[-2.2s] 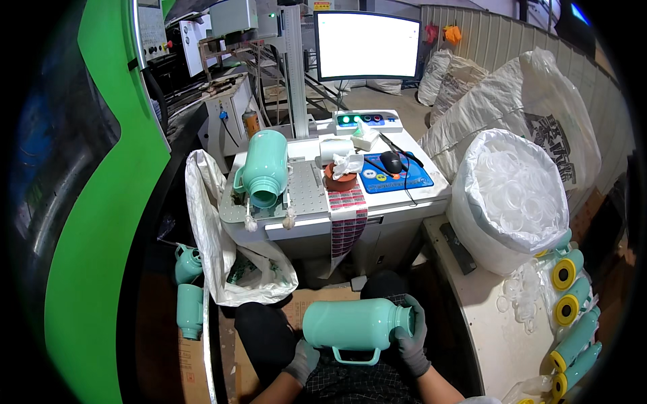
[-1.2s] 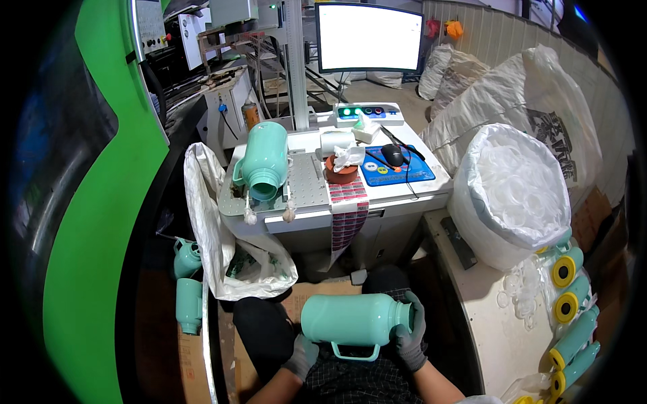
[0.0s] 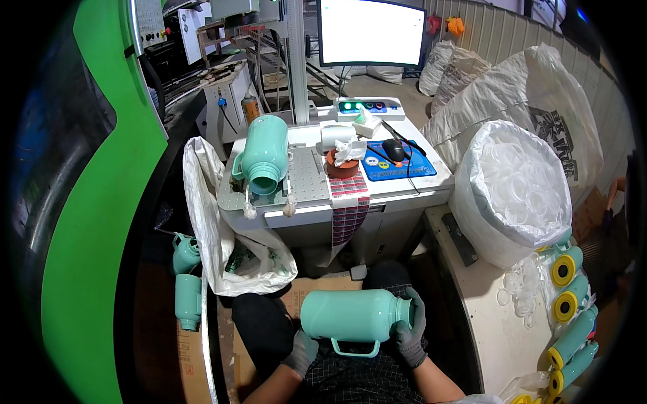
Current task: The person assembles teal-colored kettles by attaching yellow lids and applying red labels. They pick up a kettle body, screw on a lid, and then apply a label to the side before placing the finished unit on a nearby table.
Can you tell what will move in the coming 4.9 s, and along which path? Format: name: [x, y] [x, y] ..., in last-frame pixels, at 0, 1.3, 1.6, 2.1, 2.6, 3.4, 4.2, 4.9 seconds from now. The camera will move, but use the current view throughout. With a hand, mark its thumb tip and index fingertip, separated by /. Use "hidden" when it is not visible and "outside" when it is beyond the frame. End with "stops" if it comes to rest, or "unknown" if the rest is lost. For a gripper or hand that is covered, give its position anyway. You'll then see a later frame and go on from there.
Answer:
teal kettle body: [353, 316] [354, 317] [354, 317] [354, 317] [375, 304] [382, 189] [262, 154] [265, 152]
teal kettle body: [265, 154] [265, 154] [265, 154] [265, 154] [265, 154] [221, 237] [281, 351] [301, 353]
left hand: [309, 323]/[319, 317] [309, 323]/[318, 316] [311, 324]/[320, 317] [310, 323]/[318, 317] [294, 297]/[278, 283] [248, 270]/[210, 249] [297, 355]/[272, 326] [273, 354]/[265, 318]
right hand: [399, 324]/[412, 289] [398, 326]/[411, 290] [399, 325]/[411, 289] [399, 326]/[411, 290] [441, 293]/[416, 288] [426, 241]/[435, 220] [252, 182]/[286, 171] [317, 259]/[343, 232]

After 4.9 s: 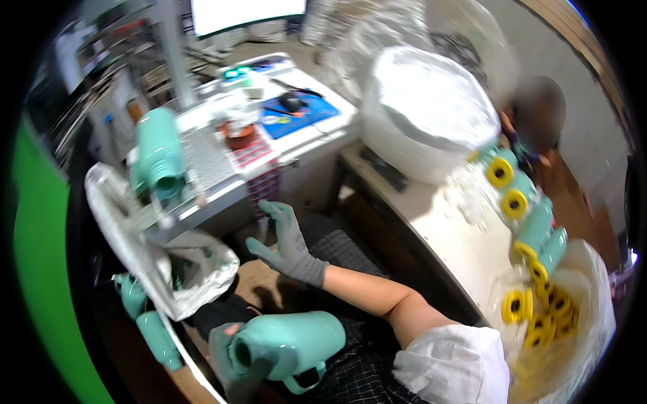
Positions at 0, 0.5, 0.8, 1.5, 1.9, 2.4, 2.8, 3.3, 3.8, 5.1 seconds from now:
teal kettle body: [288, 346] [291, 327] [316, 297] [300, 288] [330, 285] [327, 294] [348, 298] [516, 192] [531, 170] [530, 174]
teal kettle body: [159, 339] [159, 339] [159, 339] [159, 339] [159, 339] [159, 339] [159, 339] [159, 339] [159, 339] [261, 307]
yellow round lid: [516, 306] [516, 306] [518, 313] [392, 264] [385, 241] [385, 252] [389, 243] [485, 238] [531, 177] [523, 181]
left hand: [263, 359]/[234, 326] [242, 312]/[223, 288] [231, 298]/[236, 285] [238, 317]/[253, 314] [250, 312]/[271, 308] [242, 322]/[252, 315] [278, 338]/[264, 323] [327, 316]/[295, 273] [319, 294]/[306, 271] [251, 354]/[221, 342]
right hand: [255, 241]/[269, 202] [482, 259]/[492, 249] [499, 309]/[507, 304] [384, 277]/[389, 255] [379, 263]/[374, 232] [382, 279]/[374, 253] [385, 249]/[367, 256] [505, 228]/[496, 213] [526, 168]/[523, 165] [287, 319]/[269, 302]

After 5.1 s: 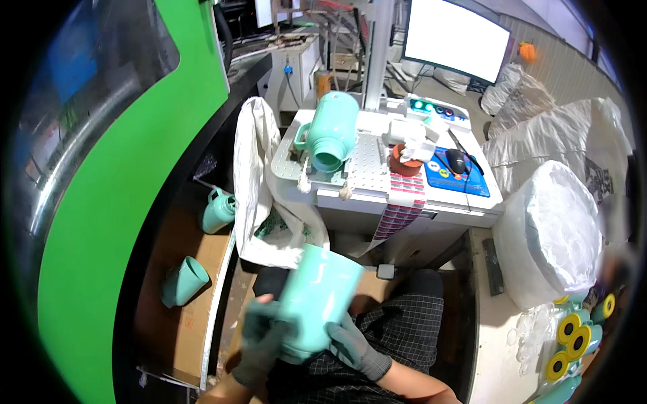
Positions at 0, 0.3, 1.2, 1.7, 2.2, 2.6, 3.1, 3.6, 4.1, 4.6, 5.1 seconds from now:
teal kettle body: [315, 301] [377, 333] [354, 328] [351, 335] [354, 336] [367, 333] [346, 347] [335, 334] [380, 338] [368, 337] [365, 334]
teal plastic sprue: hidden [383, 342] hidden hidden hidden [419, 366] hidden hidden hidden hidden hidden
clear plastic ring: [513, 334] [513, 334] [513, 334] [513, 334] [513, 334] [513, 334] hidden hidden hidden [405, 338] hidden
left hand: [284, 326]/[268, 300] [378, 363]/[381, 318] [394, 376]/[429, 339] [380, 363]/[399, 309] [392, 366]/[416, 322] [382, 362]/[397, 324] [370, 384]/[381, 347] [344, 349]/[361, 309] [396, 351]/[408, 313] [376, 358]/[377, 343] [371, 360]/[369, 341]
right hand: [334, 324]/[329, 302] [405, 353]/[396, 352] [394, 371]/[401, 364] [386, 356]/[384, 344] [390, 362]/[396, 346] [414, 371]/[415, 360] [331, 240]/[348, 213] [440, 325]/[440, 324] [503, 333]/[503, 333] [394, 348]/[400, 333] [372, 369]/[376, 347]

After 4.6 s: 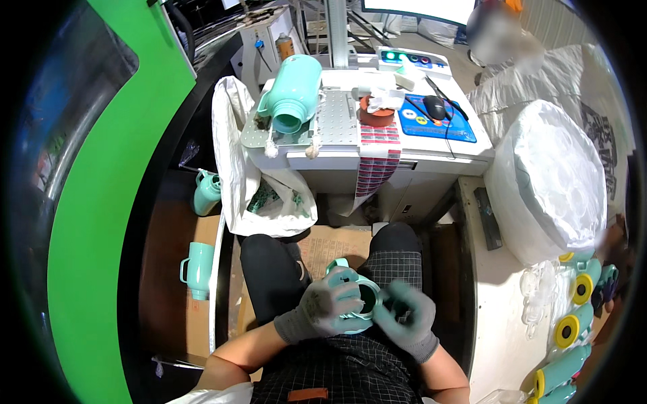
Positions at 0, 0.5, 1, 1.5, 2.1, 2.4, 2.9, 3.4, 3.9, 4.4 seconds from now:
teal kettle body: [351, 299] [343, 295] [340, 297] [350, 312] [406, 293] [432, 262] [429, 262] [426, 267] [416, 267] [432, 224]
red barcode label: hidden hidden hidden hidden hidden hidden hidden [400, 225] [395, 242] [424, 187]
left hand: [359, 322]/[359, 305] [353, 323]/[348, 304] [348, 299]/[347, 287] [349, 289]/[355, 278] [388, 207]/[382, 192] [385, 155]/[381, 140] [386, 153]/[381, 143] [392, 230]/[391, 224] [391, 245]/[379, 243] [288, 132]/[302, 112]
right hand: [375, 311]/[381, 294] [353, 334]/[356, 309] [348, 325]/[353, 303] [344, 328]/[359, 313] [451, 333]/[445, 312] [419, 323]/[465, 295] [409, 325]/[457, 300] [403, 329]/[444, 308] [397, 331]/[419, 317] [424, 296]/[472, 267]

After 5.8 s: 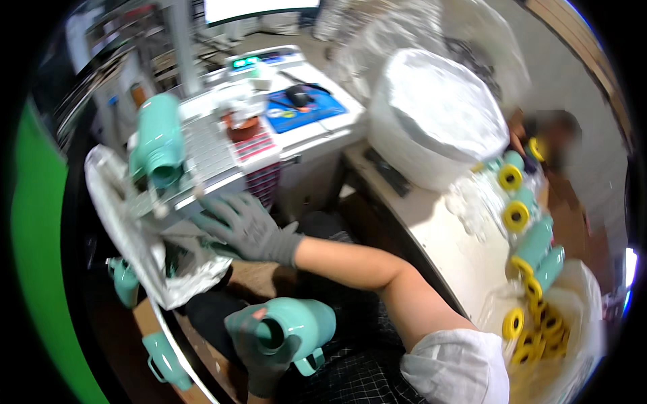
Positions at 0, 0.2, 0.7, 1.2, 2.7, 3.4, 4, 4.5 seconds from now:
teal kettle body: [295, 328] [314, 323] [332, 317] [310, 294] [330, 309] [377, 267] [512, 192] hidden
yellow round lid: [513, 323] [513, 323] [516, 327] [477, 251] [392, 297] [430, 249] [494, 218] hidden
left hand: [300, 335]/[262, 312] [284, 328]/[252, 301] [303, 309]/[286, 283] [222, 299]/[235, 295] [221, 302]/[238, 291] [245, 281]/[257, 268] [325, 284]/[320, 260] [199, 312]/[186, 307]
right hand: [218, 243]/[197, 215] [340, 249]/[344, 222] [502, 293]/[512, 287] [479, 249]/[480, 243] [432, 219]/[380, 197] [440, 256]/[409, 235] [505, 221]/[500, 210] [382, 256]/[369, 252]

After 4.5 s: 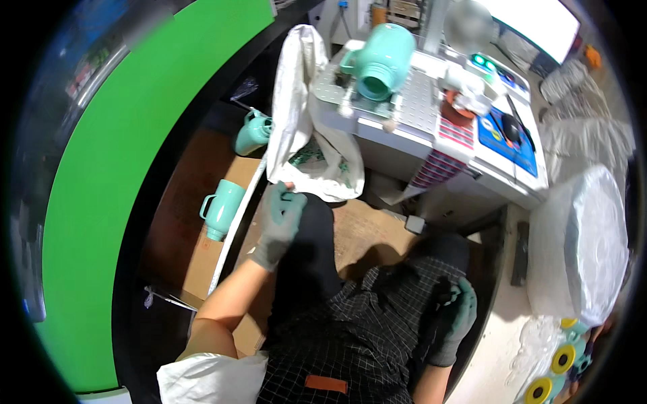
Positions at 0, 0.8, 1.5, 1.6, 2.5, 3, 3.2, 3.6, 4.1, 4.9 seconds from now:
teal kettle body: [254, 133] [243, 149] [396, 290] [399, 319] [377, 300] [358, 293] [382, 283] [422, 296] [417, 301] [410, 298]
teal plastic sprue: hidden hidden hidden [403, 336] [402, 238] [397, 186] hidden hidden hidden hidden
clear plastic ring: hidden hidden hidden hidden hidden hidden hidden hidden [519, 328] [405, 288]
left hand: [301, 200]/[293, 187] [235, 160]/[238, 153] [394, 336]/[412, 313] [406, 353]/[432, 314] [404, 340]/[443, 301] [383, 349]/[417, 304] [383, 336]/[412, 293] [392, 311]/[425, 278] [393, 316]/[417, 281] [381, 304]/[390, 290]
right hand: [466, 292]/[460, 280] [403, 267]/[407, 257] [433, 270]/[405, 242] [403, 298]/[393, 277] [404, 332]/[407, 321] [398, 212]/[425, 175] [401, 225]/[428, 193] [503, 315]/[502, 312] [523, 321]/[523, 325] [402, 288]/[421, 264]

